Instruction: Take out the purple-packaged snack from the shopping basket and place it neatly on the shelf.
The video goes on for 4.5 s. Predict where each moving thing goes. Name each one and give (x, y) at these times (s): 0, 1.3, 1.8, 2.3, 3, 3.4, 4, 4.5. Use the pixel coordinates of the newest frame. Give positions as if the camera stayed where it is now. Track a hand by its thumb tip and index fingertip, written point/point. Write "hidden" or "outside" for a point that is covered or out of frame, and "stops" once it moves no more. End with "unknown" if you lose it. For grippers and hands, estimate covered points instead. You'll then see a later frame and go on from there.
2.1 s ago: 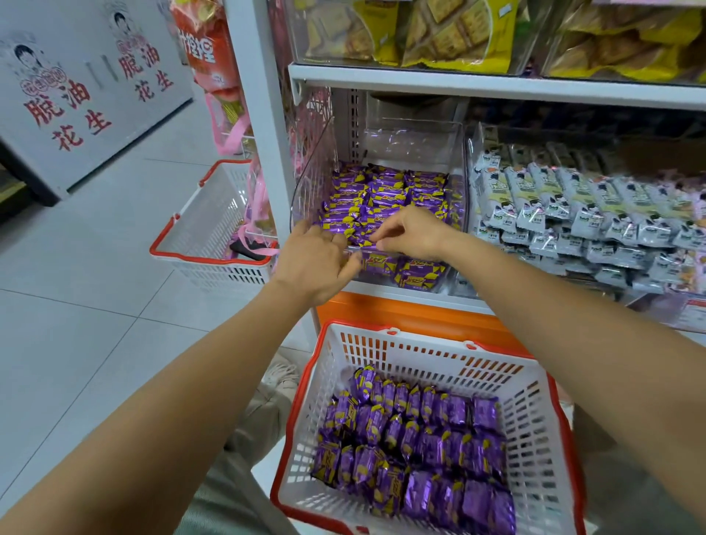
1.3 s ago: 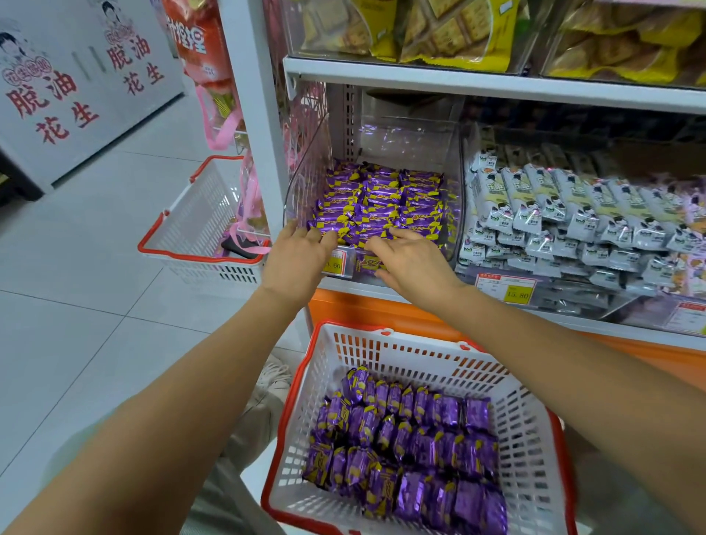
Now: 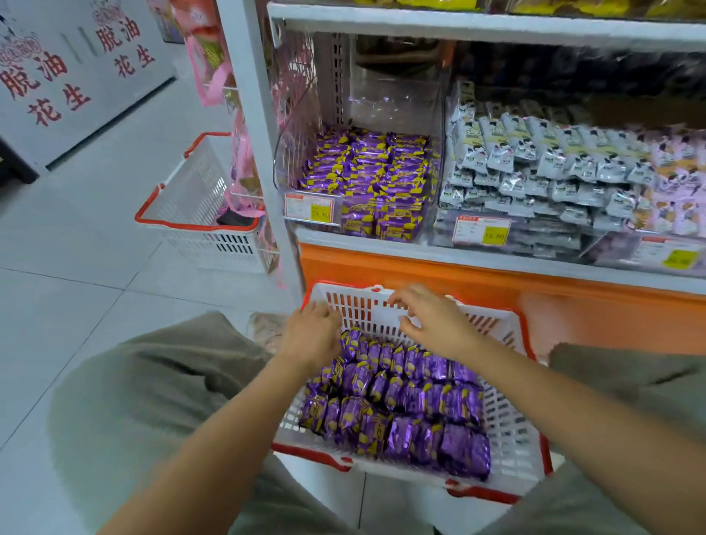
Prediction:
bunch of purple and yellow snack packets: hidden hidden (407, 360) (388, 326) (391, 310) (396, 314) (404, 324) (403, 353)
left hand: (335, 334)/(338, 318) (363, 385)/(364, 356) (397, 393)/(396, 346) (386, 337)/(380, 327) (393, 302)/(383, 305) (370, 313)/(376, 317) (388, 309)/(398, 316) (410, 337)/(385, 332)
right hand: (400, 313)/(389, 299) (412, 400)/(438, 381) (413, 354)/(434, 353) (410, 311)/(402, 325) (399, 303)/(397, 285) (415, 308)/(411, 301) (400, 312)/(400, 305) (393, 345)/(393, 320)

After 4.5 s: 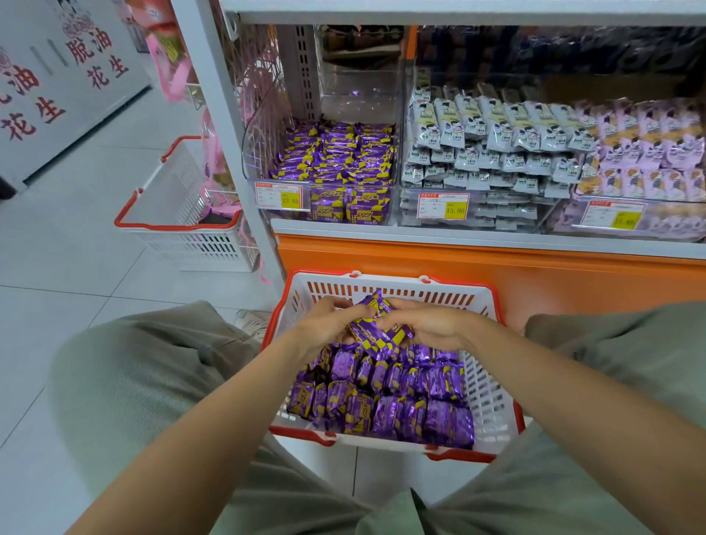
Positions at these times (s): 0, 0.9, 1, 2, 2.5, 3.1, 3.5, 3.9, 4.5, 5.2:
bunch of purple and yellow snack packets: (377, 328) (370, 252) (362, 247) (357, 145) (365, 154) (363, 141) (376, 129) (380, 126) (382, 123) (378, 118)
left hand: (380, 310)/(360, 310) (364, 269)/(365, 254) (357, 255)/(355, 233) (353, 148)/(340, 120) (362, 160)/(354, 129) (364, 149)/(356, 113) (374, 134)/(370, 100) (370, 126)/(376, 97) (360, 134)/(374, 107) (374, 131)/(353, 95)
right hand: (365, 319)/(369, 299) (370, 265)/(373, 225) (362, 261)/(367, 222) (394, 131)/(408, 88) (399, 167)/(411, 113) (415, 175)/(417, 116) (415, 182)/(415, 118) (416, 181)/(415, 119) (417, 175)/(414, 119) (417, 172)/(414, 120)

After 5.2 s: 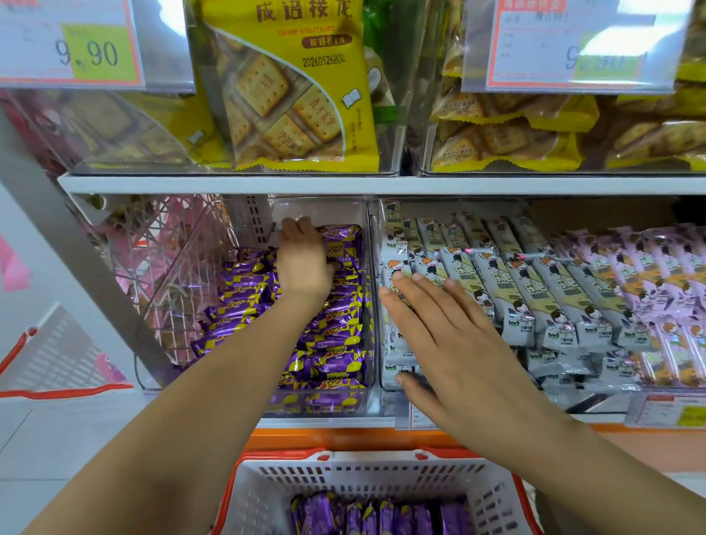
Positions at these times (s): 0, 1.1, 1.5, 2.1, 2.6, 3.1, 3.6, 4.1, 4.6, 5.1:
bunch of purple and yellow snack packets: hidden hidden hidden hidden hidden outside outside (362, 513) (354, 491) (297, 323)
left hand: (336, 265)/(306, 224) (328, 300)/(326, 274) (341, 496)/(352, 472) outside outside outside outside outside/(336, 521) outside (305, 414)/(271, 363)
right hand: (403, 371)/(391, 294) (400, 374)/(392, 290) (436, 530)/(426, 511) outside outside outside outside outside/(375, 528) outside/(359, 526) (379, 430)/(373, 350)

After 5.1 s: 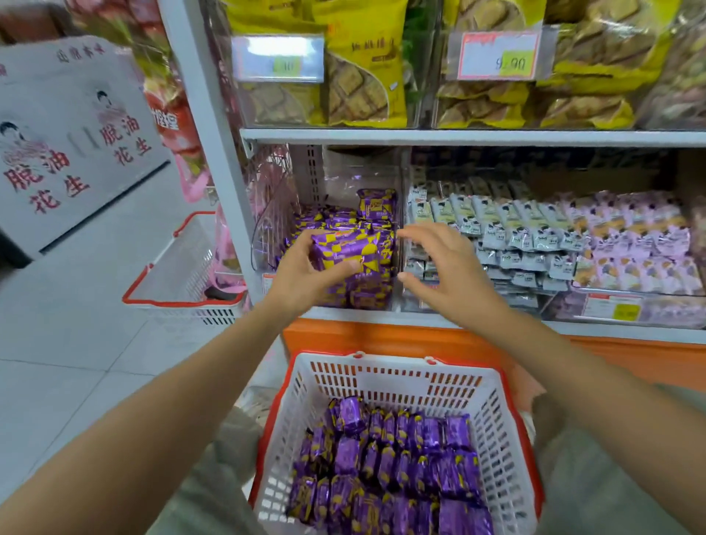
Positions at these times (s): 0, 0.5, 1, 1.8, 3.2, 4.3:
bunch of purple and yellow snack packets: (346, 252) (369, 225) (374, 223) (376, 220) stops
left hand: (357, 266)/(338, 243) (378, 228)/(358, 208) (379, 223)/(358, 196) (371, 232)/(362, 205) (375, 493)/(365, 470) (370, 488)/(364, 470)
right hand: (399, 271)/(398, 233) (402, 265)/(409, 210) (411, 266)/(411, 211) (412, 262)/(415, 208) (436, 467)/(470, 455) (429, 477)/(450, 459)

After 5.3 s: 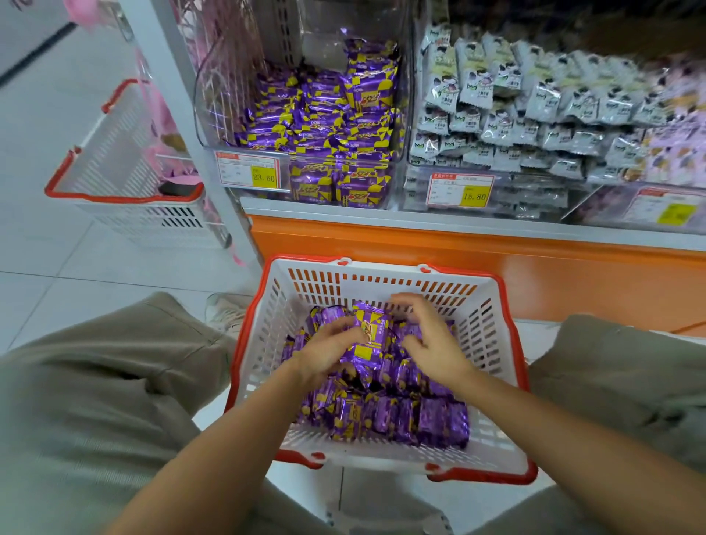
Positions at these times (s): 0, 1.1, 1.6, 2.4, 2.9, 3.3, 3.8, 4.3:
bunch of purple and yellow snack packets: (368, 334) (375, 338) (373, 308) (350, 118) (361, 117) stops
left hand: (368, 337)/(362, 322) (379, 364)/(366, 321) (374, 346)/(364, 295) (353, 138)/(337, 84) (366, 132)/(345, 82) (363, 121)/(329, 120) (367, 120)/(336, 112) (346, 135)/(352, 105)
right hand: (407, 333)/(389, 301) (389, 356)/(376, 324) (389, 333)/(375, 296) (421, 137)/(437, 61) (425, 134)/(438, 71) (424, 137)/(436, 69) (423, 137)/(433, 69) (443, 146)/(428, 100)

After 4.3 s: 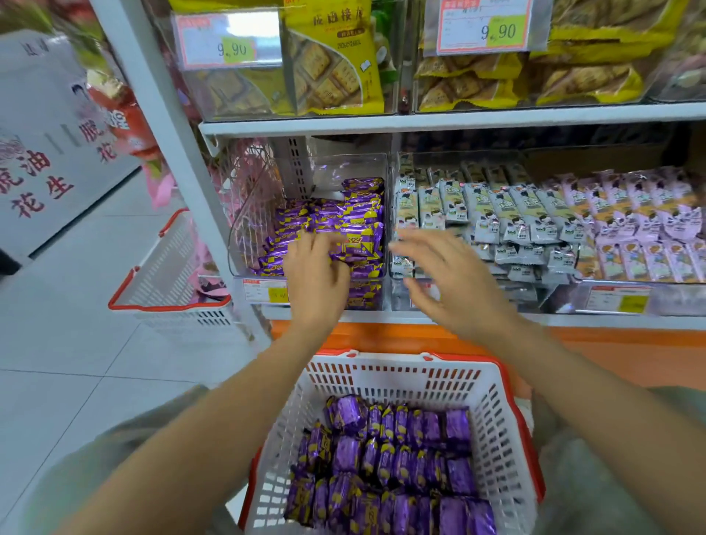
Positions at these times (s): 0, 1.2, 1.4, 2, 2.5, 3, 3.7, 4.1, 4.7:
bunch of purple and yellow snack packets: hidden hidden hidden hidden hidden (420, 461) (372, 407) (391, 410) (379, 373)
left hand: (338, 263)/(342, 241) (358, 502)/(366, 477) (360, 505)/(367, 475) (356, 506)/(366, 474) (361, 509)/(367, 475) (420, 504)/(406, 439) (367, 413)/(381, 413) (387, 439)/(369, 382) (380, 388)/(360, 354)
right hand: (408, 273)/(392, 242) (442, 513)/(450, 499) (421, 488)/(433, 483) (413, 512)/(420, 503) (409, 504)/(426, 485) (415, 445)/(422, 452) (380, 424)/(376, 413) (396, 434)/(389, 394) (376, 380)/(376, 344)

